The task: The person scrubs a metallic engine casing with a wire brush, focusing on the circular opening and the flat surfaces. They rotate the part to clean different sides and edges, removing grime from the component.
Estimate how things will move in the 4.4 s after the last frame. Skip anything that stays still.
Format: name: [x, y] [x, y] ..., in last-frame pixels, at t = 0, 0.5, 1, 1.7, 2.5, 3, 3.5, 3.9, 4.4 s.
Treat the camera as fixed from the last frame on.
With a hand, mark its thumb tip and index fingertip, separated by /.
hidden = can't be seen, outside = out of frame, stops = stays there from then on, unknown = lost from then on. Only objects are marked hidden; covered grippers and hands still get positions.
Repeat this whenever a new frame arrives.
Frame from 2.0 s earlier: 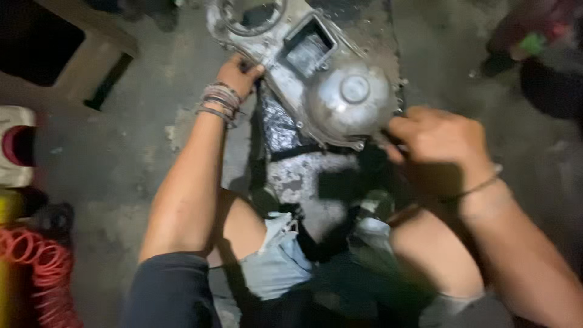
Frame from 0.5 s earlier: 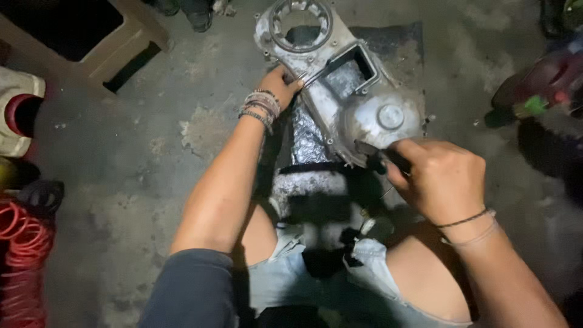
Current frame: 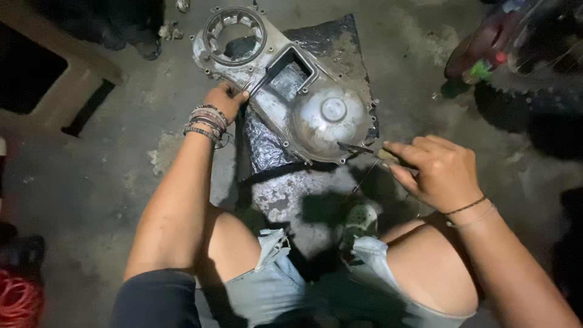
silver metal engine casing: [287, 91] [289, 93] [294, 101] [280, 87] [286, 105] [292, 98] stops
flat-bladed hand scraper: [375, 153] [376, 141] [378, 126] [385, 65] [404, 72] [393, 117] [392, 116] [397, 106] [396, 111]
left hand: [248, 92]/[233, 91] [208, 53]/[173, 51] [201, 51]/[198, 54] [168, 104]/[167, 105] [190, 120]/[164, 119] [344, 99]/[343, 62] [341, 108]/[346, 71] [339, 109]/[342, 76] [328, 107]/[343, 76]
right hand: [391, 167]/[389, 150] [390, 146]/[388, 147] [381, 137]/[379, 146] [391, 77]/[397, 84] [411, 80]/[417, 83] [397, 130]/[393, 116] [394, 126]/[390, 116] [391, 119]/[390, 113] [396, 128]/[390, 118]

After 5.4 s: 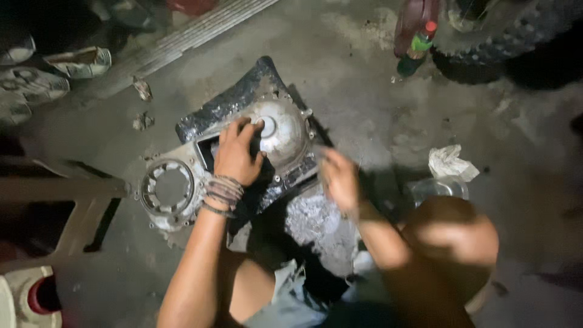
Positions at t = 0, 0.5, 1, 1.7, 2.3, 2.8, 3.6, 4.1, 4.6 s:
flat-bladed hand scraper: [321, 157] [321, 157] [323, 150] [323, 133] [328, 142] [332, 145] [312, 165] [318, 162] [318, 157]
right hand: [325, 163]/[322, 150] [329, 158]/[328, 145] [334, 148]/[334, 136] [328, 142]/[323, 132] [333, 137]/[331, 129] [338, 142]/[334, 138] [316, 171]/[309, 158] [324, 166]/[315, 151] [323, 162]/[319, 150]

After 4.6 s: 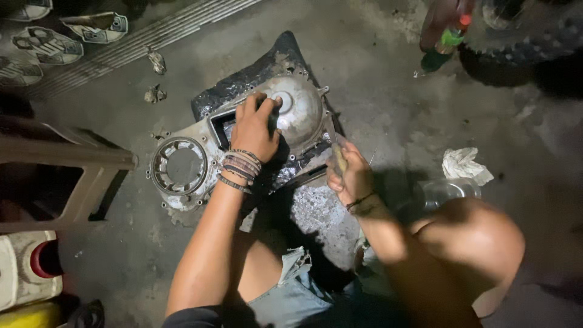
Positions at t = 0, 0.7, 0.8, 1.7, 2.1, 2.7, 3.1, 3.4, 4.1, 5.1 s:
flat-bladed hand scraper: [334, 146] [332, 144] [329, 156] [333, 130] [337, 136] [335, 131] [322, 153] [319, 147] [330, 124] [333, 123]
left hand: [277, 132]/[277, 104] [276, 129]/[277, 103] [277, 130]/[277, 101] [275, 131]/[275, 102] [277, 131]/[277, 103] [276, 129]/[276, 104] [275, 130]/[275, 103] [276, 129]/[277, 101] [269, 135]/[268, 114] [257, 122]/[261, 113]
right hand: [340, 151]/[335, 139] [338, 148]/[333, 137] [336, 158]/[332, 146] [339, 128]/[337, 116] [341, 134]/[338, 122] [335, 134]/[340, 123] [321, 160]/[317, 142] [318, 163]/[322, 147] [359, 127]/[346, 117] [364, 134]/[350, 120]

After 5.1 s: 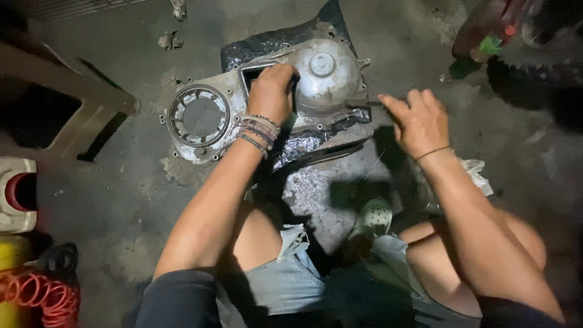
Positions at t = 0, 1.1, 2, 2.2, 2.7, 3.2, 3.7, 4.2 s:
flat-bladed hand scraper: [366, 104] [357, 101] [346, 113] [359, 112] [352, 111] [350, 116] [342, 119] [352, 119]
left hand: [289, 86]/[296, 77] [289, 86]/[293, 77] [290, 85]/[297, 74] [291, 84]/[297, 73] [284, 83]/[295, 74] [284, 90]/[297, 75] [281, 89]/[293, 71] [282, 100]/[288, 78]
right hand: [395, 121]/[384, 103] [383, 117]/[374, 102] [373, 131]/[359, 113] [386, 135]/[376, 112] [384, 123]/[370, 108] [379, 133]/[365, 113] [363, 141]/[351, 111] [380, 146]/[361, 130]

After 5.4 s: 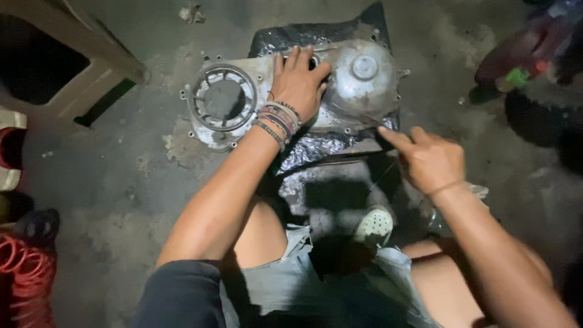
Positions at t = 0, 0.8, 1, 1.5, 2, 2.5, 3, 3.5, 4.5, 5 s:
flat-bladed hand scraper: [375, 125] [360, 127] [376, 120] [384, 123] [384, 116] [362, 119] [366, 117] [371, 121] [338, 101] [330, 92]
left hand: [322, 84]/[324, 73] [313, 86]/[329, 66] [313, 88]/[328, 70] [315, 85]/[324, 70] [312, 84]/[322, 68] [318, 87]/[323, 73] [317, 86]/[323, 74] [312, 90]/[326, 69] [295, 67]/[321, 46] [311, 69]/[309, 57]
right hand: [406, 149]/[382, 130] [381, 156]/[367, 129] [400, 153]/[383, 125] [414, 147]/[394, 123] [410, 138]/[393, 116] [390, 139]/[369, 122] [395, 139]/[372, 117] [406, 144]/[378, 122] [350, 137]/[347, 108] [329, 127]/[333, 93]

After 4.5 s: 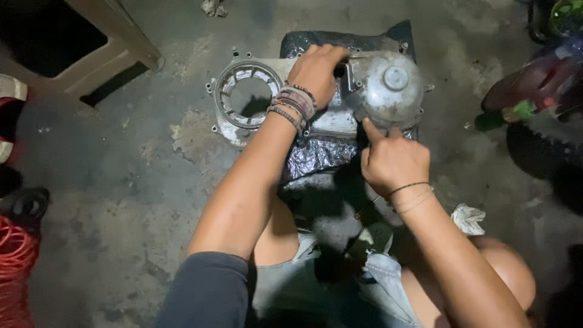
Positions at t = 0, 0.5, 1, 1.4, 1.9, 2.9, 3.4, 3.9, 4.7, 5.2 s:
flat-bladed hand scraper: [360, 111] [353, 102] [340, 105] [350, 103] [343, 102] [363, 99] [375, 93] [371, 82] [349, 114] [344, 100]
left hand: [319, 72]/[348, 55] [334, 77]/[334, 64] [334, 77]/[334, 64] [327, 71]/[333, 57] [326, 71]/[331, 61] [320, 69]/[331, 45] [321, 69]/[331, 47] [320, 74]/[320, 58] [315, 79]/[324, 58] [310, 76]/[323, 53]
right hand: [368, 147]/[367, 119] [348, 136]/[355, 103] [332, 143]/[341, 108] [349, 138]/[350, 106] [333, 141]/[341, 105] [360, 123]/[370, 93] [372, 116]/[381, 90] [381, 102]/[377, 80] [360, 132]/[369, 114] [344, 128]/[348, 110]

